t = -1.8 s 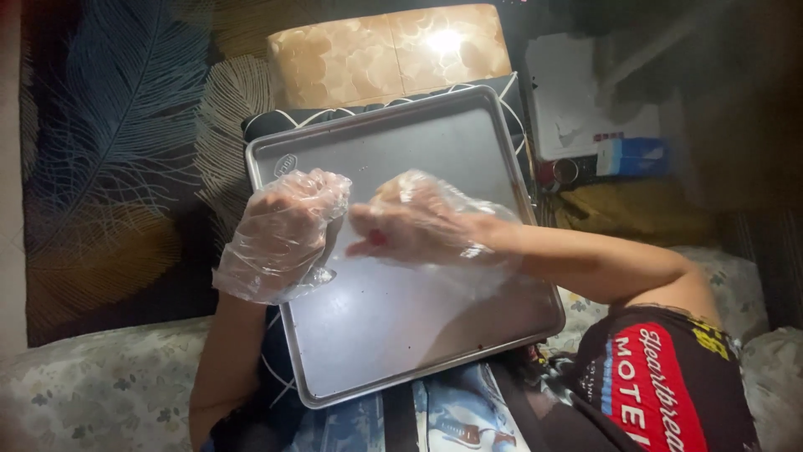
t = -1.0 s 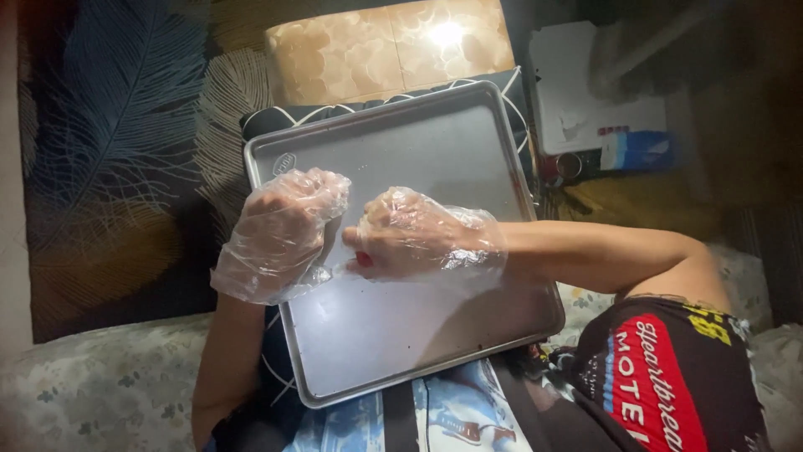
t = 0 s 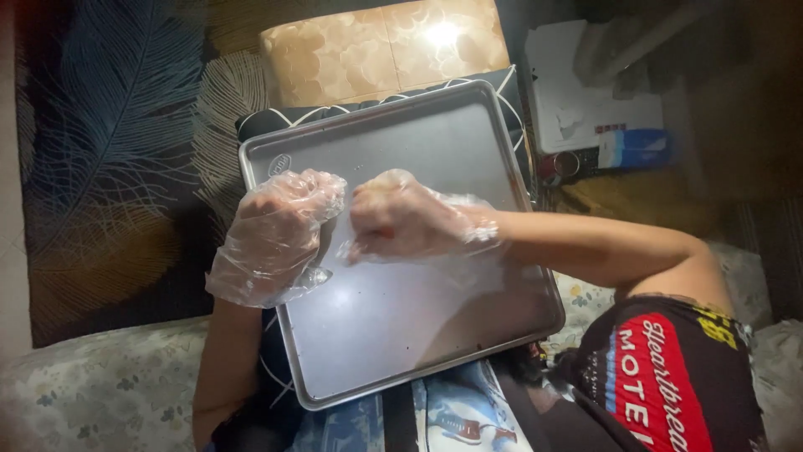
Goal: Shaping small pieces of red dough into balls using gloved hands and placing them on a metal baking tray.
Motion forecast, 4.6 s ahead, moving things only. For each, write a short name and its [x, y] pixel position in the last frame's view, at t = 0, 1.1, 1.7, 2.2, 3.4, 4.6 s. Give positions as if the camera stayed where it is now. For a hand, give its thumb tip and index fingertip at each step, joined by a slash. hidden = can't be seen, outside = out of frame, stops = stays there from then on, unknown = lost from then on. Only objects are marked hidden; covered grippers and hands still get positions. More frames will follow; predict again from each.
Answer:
lump of red dough: [381, 235] hidden hidden [390, 237] hidden [400, 242]
left hand: [301, 210]/[301, 228] [312, 201]/[310, 222] [318, 194]/[316, 220] [321, 197]/[317, 220] [322, 195]/[321, 221] [309, 204]/[304, 226]
right hand: [351, 269]/[369, 248] [362, 291]/[377, 255] [365, 274]/[381, 252] [377, 310]/[396, 264] [379, 313]/[343, 269] [395, 254]/[398, 242]

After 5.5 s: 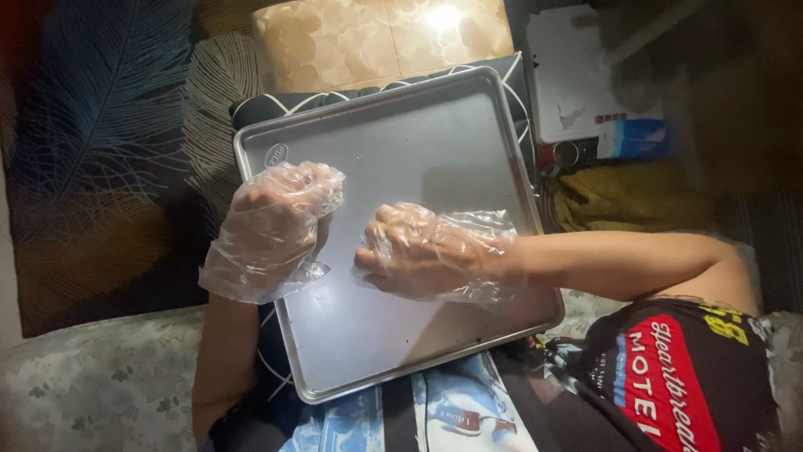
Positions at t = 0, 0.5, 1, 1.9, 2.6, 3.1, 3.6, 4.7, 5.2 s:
lump of red dough: [407, 236] [412, 236] [432, 243] hidden hidden hidden hidden hidden hidden
left hand: [317, 185]/[322, 210] [345, 205]/[344, 205] [441, 253]/[431, 227] [436, 227]/[457, 234] [445, 254]/[457, 230] [475, 250]/[438, 227] [452, 246]/[450, 234] [458, 228]/[455, 220] [444, 255]/[453, 250]
right hand: [370, 286]/[374, 266] [423, 239]/[393, 195] [459, 196]/[443, 169] [487, 202]/[481, 179] [480, 187]/[461, 176] [477, 200]/[459, 174] [480, 194]/[462, 177] [468, 196]/[455, 176] [479, 192]/[461, 179]

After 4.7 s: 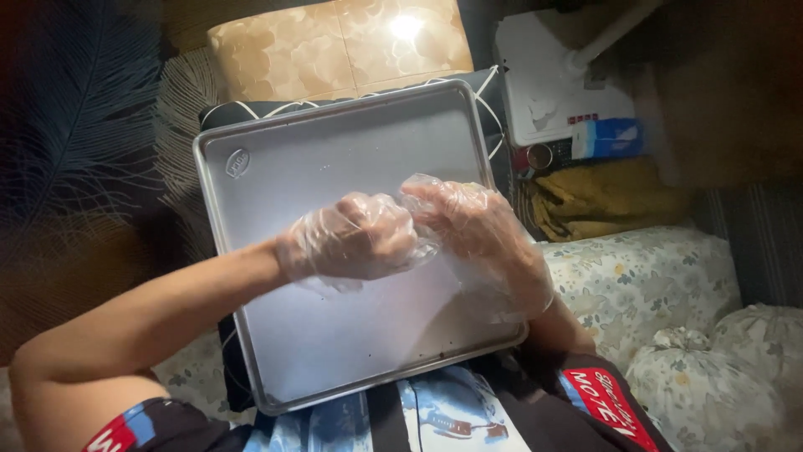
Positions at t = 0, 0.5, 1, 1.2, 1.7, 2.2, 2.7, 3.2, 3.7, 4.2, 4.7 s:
lump of red dough: hidden hidden hidden hidden hidden hidden hidden [374, 229] [381, 231] [388, 233] [395, 235]
left hand: [409, 239]/[406, 230] [395, 266]/[404, 261] [413, 255]/[399, 245] [418, 284]/[410, 245] [405, 266]/[414, 258] [393, 279]/[397, 250] [411, 256]/[390, 242] [399, 255]/[405, 251] [405, 252]/[388, 247] [403, 280]/[389, 263] [426, 256]/[390, 242]

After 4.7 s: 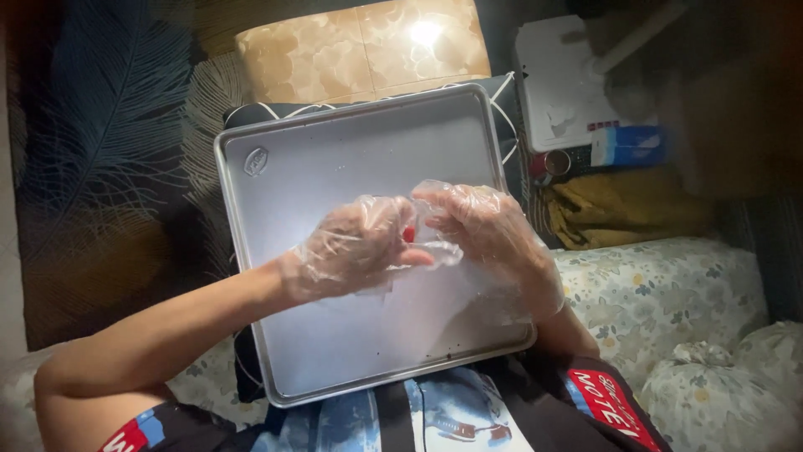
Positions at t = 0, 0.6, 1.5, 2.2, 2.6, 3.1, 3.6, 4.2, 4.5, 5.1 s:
left hand: [435, 257]/[400, 242] [388, 225]/[419, 236] [399, 234]/[411, 234] [390, 233]/[420, 254] [401, 225]/[406, 234] [389, 253]/[385, 247] [410, 240]/[399, 241] [410, 263]/[425, 250] [440, 247]/[429, 236] [417, 290]/[410, 257]
right hand: [433, 210]/[420, 196] [432, 219]/[411, 197] [427, 222]/[423, 192] [435, 260]/[427, 208] [429, 230]/[413, 197] [421, 212]/[421, 202] [421, 210]/[411, 198] [426, 217]/[413, 197] [432, 205]/[419, 187] [427, 207]/[417, 192]

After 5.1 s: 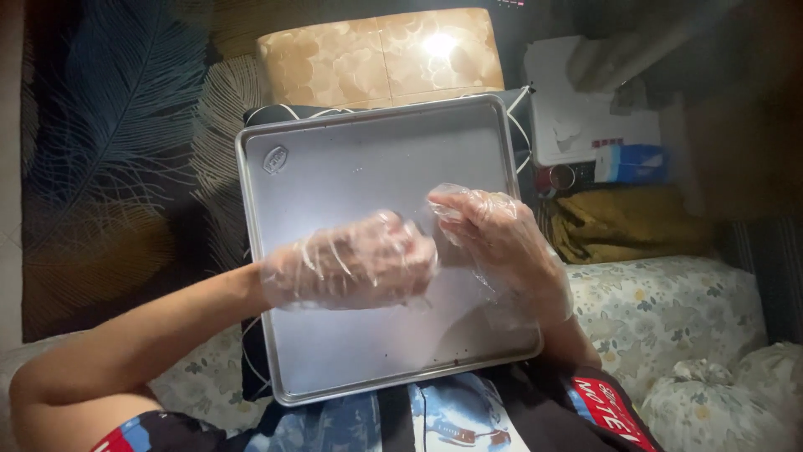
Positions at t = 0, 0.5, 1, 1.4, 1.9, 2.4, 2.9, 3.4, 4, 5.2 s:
lump of red dough: hidden hidden [414, 233] hidden hidden hidden hidden hidden [399, 210] hidden
left hand: [437, 290]/[430, 257] [430, 261]/[409, 257] [424, 278]/[423, 260] [441, 259]/[430, 250] [444, 248]/[405, 246] [432, 269]/[412, 245] [429, 276]/[418, 259] [421, 274]/[403, 261] [400, 236]/[407, 231] [414, 250]/[424, 253]

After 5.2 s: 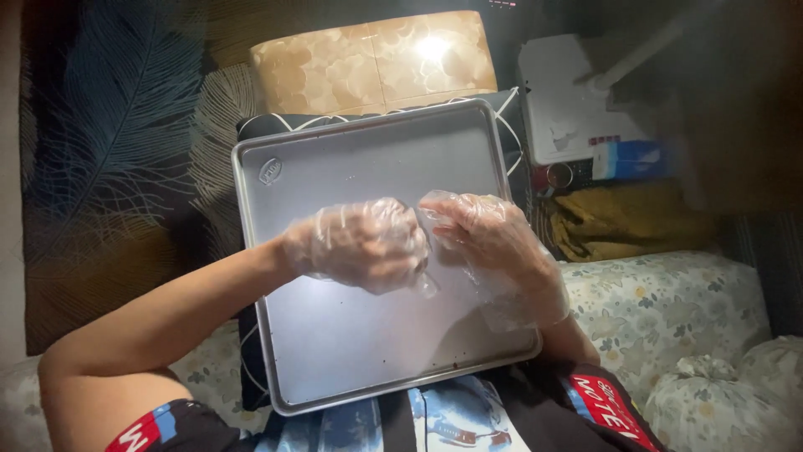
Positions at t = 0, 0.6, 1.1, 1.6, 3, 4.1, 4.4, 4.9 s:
left hand: [405, 255]/[415, 257] [436, 265]/[403, 246] [420, 255]/[408, 260] [388, 143]/[386, 127] [336, 213]/[342, 216] [308, 187]/[295, 199] [305, 191]/[296, 200] [294, 199]/[288, 200]
right hand: [435, 223]/[423, 203] [436, 223]/[426, 207] [435, 223]/[425, 206] [444, 236]/[443, 208] [351, 334]/[353, 330] [354, 258]/[359, 254] [345, 282]/[371, 270] [364, 284]/[370, 277]

